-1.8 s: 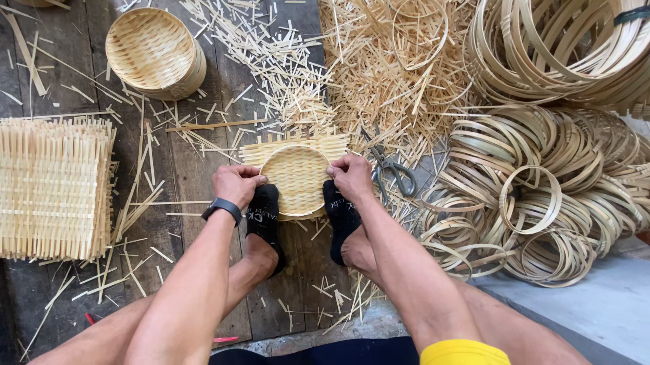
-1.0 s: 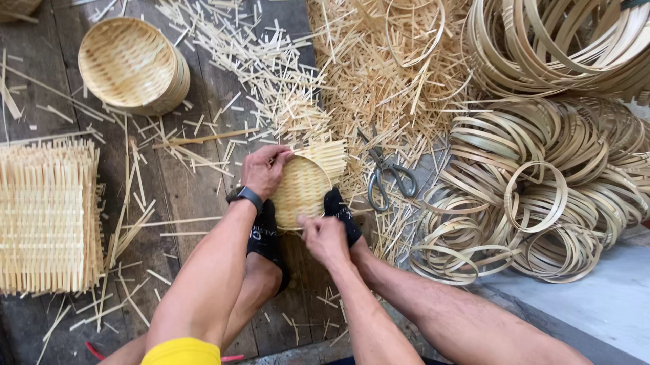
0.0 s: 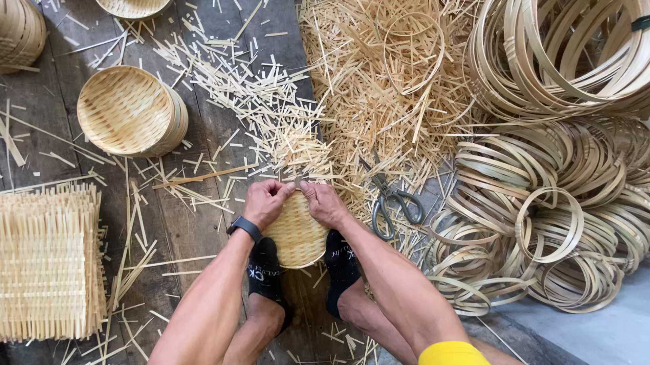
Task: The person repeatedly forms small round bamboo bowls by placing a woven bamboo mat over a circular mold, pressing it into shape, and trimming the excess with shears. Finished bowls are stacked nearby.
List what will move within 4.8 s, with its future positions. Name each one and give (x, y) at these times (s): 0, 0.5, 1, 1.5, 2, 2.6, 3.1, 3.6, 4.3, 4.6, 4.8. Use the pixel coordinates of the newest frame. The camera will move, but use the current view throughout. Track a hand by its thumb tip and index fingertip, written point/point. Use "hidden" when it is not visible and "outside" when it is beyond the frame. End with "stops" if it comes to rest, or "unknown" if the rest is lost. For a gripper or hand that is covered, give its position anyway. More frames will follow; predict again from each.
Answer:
woven bamboo bowl with hoop rim: (297, 229) (300, 229) (308, 227) (308, 227) (304, 221) (308, 220) (316, 214) (317, 219) (311, 219) (316, 222) (316, 221)
metal shears: (388, 198) (388, 198) (388, 198) (388, 198) (409, 208) (398, 167) (369, 213) (358, 204) (368, 205) stops
left hand: (291, 186)/(287, 191) (262, 190)/(255, 194) (269, 203)/(256, 194) (311, 252)/(315, 248) (334, 242)/(300, 212) (333, 239)/(292, 204) (343, 235)/(306, 197) (334, 242)/(315, 197) (332, 236)/(297, 199) (326, 241)/(313, 200) (327, 242)/(318, 198)
right hand: (303, 182)/(302, 196) (275, 189)/(282, 190) (297, 169)/(308, 182) (417, 224)/(423, 215) (423, 231)/(418, 220) (396, 183)/(403, 188) (375, 231)/(394, 216) (381, 211)/(388, 205) (384, 206)/(392, 203) (382, 207)/(386, 204) (377, 207)/(389, 201)

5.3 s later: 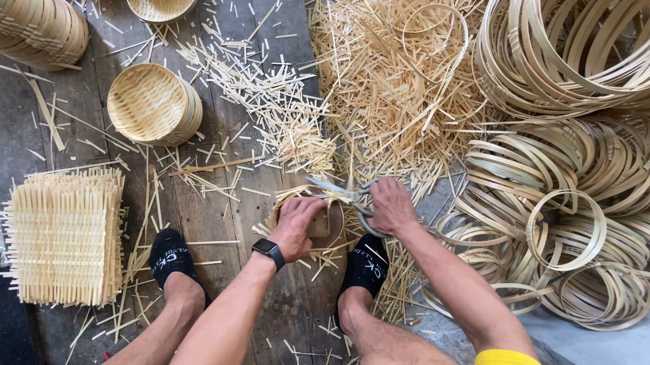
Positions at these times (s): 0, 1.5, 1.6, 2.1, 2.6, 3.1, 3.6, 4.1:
woven bamboo bowl with hoop rim: (309, 218) (297, 219) (296, 217) (298, 218) (297, 220) (298, 221) (319, 226) (314, 227)
round wooden mold with block handle: (312, 220) (299, 220) (299, 218) (300, 220) (299, 222) (299, 224) (317, 244) (314, 232)
metal shears: (354, 200) (355, 206) (355, 205) (354, 202) (350, 199) (377, 181) (399, 182) (399, 182)
left hand: (303, 238)/(322, 201) (303, 248)/(304, 196) (312, 245)/(291, 196) (291, 243)/(306, 202) (313, 248)/(313, 210) (293, 204)/(274, 184) (311, 214)/(312, 204) (286, 208)/(279, 203)
right hand: (370, 209)/(379, 195) (372, 211)/(378, 209) (372, 209)/(378, 203) (370, 206)/(379, 198) (361, 208)/(373, 194) (375, 199)/(397, 191) (331, 220)/(330, 211) (337, 221)/(342, 218)

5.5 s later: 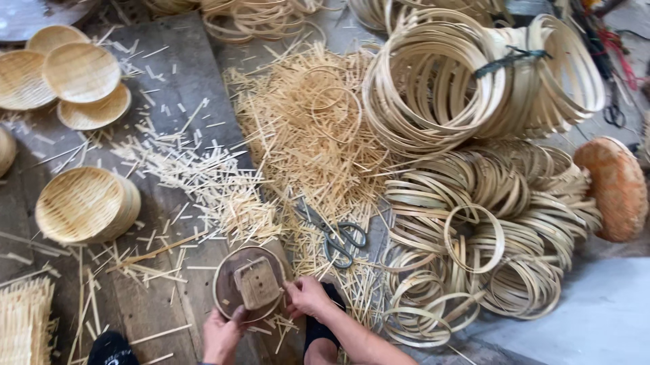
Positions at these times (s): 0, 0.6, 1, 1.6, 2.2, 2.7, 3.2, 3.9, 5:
woven bamboo bowl with hoop rim: (250, 283) (269, 267) (271, 267) (270, 254) (263, 250) (225, 292) (221, 283) (64, 207) (24, 214)
round wooden mold with block handle: (254, 283) (277, 283) (276, 283) (275, 272) (272, 268) (299, 277) (288, 306) (290, 306) (297, 305)
short stack of bamboo bowls: (87, 206) (87, 206) (87, 206) (87, 206) (87, 206) (87, 206) (87, 206) (87, 206) (40, 218)
left hand: (242, 307)/(237, 300) (261, 271)/(259, 258) (260, 275)/(255, 262) (259, 247)/(256, 243) (250, 238)/(246, 239) (194, 267)/(194, 281) (248, 304)/(246, 288) (91, 237)/(96, 226) (105, 232)/(100, 225)
right hand: (282, 281)/(285, 286) (291, 262)/(279, 248) (277, 279)/(301, 236) (265, 279)/(287, 261) (265, 277)/(284, 258) (301, 283)/(310, 267) (295, 305)/(295, 289) (298, 306)/(297, 289) (302, 305)/(303, 287)

